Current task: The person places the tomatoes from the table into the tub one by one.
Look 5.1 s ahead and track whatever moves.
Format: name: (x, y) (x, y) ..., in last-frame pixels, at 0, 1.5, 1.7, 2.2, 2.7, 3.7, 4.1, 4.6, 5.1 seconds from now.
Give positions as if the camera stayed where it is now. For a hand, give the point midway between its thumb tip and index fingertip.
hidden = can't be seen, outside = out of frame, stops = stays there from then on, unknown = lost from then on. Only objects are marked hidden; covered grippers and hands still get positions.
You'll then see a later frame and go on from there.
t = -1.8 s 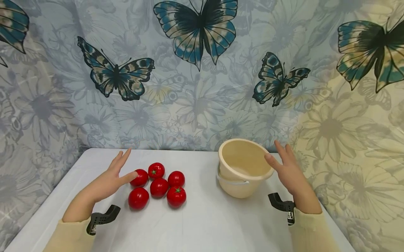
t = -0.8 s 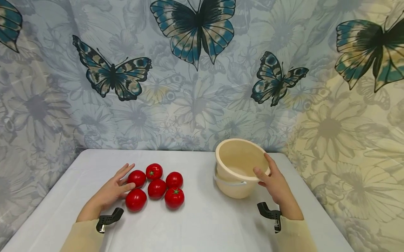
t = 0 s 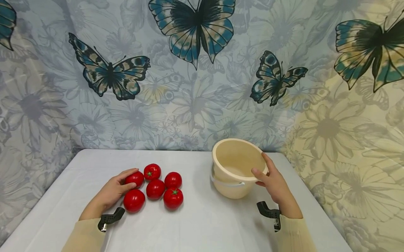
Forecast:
red tomato: (135, 179) (126, 177) (119, 169) (140, 154) (167, 149) (213, 153) (217, 154) (218, 154) (223, 173)
left hand: (142, 177) (131, 172) (125, 164) (146, 150) (175, 147) (224, 152) (229, 152) stops

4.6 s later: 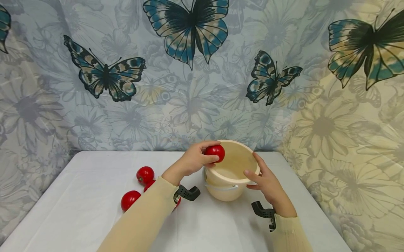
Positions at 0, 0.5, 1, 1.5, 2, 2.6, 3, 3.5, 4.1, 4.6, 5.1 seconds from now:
red tomato: (215, 153) (220, 173) stops
left hand: (226, 151) (226, 151) (225, 152) (214, 158) (154, 167) (124, 192) (125, 193) (128, 195) (131, 195) (135, 197) (138, 197)

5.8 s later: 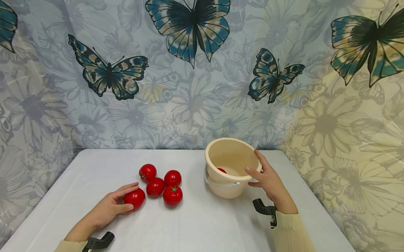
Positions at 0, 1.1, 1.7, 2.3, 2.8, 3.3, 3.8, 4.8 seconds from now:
red tomato: (134, 199) (134, 199) (134, 194) (146, 181) (161, 171) (181, 160) (196, 153) (213, 151)
left hand: (142, 197) (141, 198) (140, 192) (152, 178) (168, 167) (186, 155) (202, 149) (219, 147)

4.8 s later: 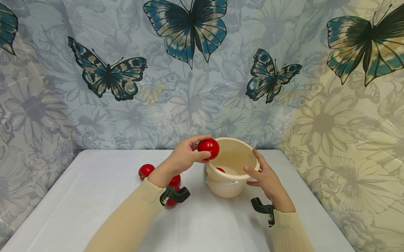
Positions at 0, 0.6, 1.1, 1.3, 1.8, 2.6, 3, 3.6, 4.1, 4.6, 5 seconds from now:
red tomato: (208, 149) (211, 149) (212, 151) (215, 152) (223, 168) stops
left hand: (217, 146) (220, 146) (221, 148) (221, 147) (218, 146) (186, 145) (160, 148) (142, 159) (135, 170) (134, 174) (142, 170)

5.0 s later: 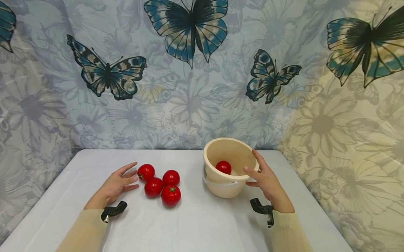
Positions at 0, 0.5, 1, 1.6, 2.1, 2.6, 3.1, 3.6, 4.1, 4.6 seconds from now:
red tomato: (146, 173) (146, 173) (146, 172) (146, 171) (145, 172) (139, 167) (146, 158) (167, 147) (190, 145) (205, 148)
left hand: (141, 170) (148, 168) (154, 168) (154, 168) (153, 168) (144, 160) (151, 151) (173, 141) (198, 140) (214, 144)

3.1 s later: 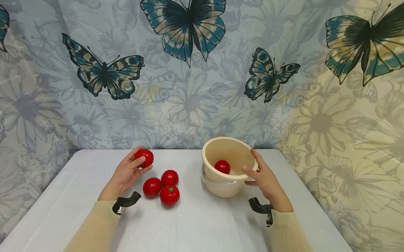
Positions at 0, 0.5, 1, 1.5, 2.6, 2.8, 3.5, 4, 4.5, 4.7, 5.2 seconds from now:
red tomato: (144, 158) (165, 148) (187, 146) (203, 148) (220, 153) (229, 173) stops
left hand: (149, 151) (171, 140) (196, 140) (213, 144) (228, 150) (228, 152) (225, 152) (219, 154) (202, 158) (190, 159) (159, 162)

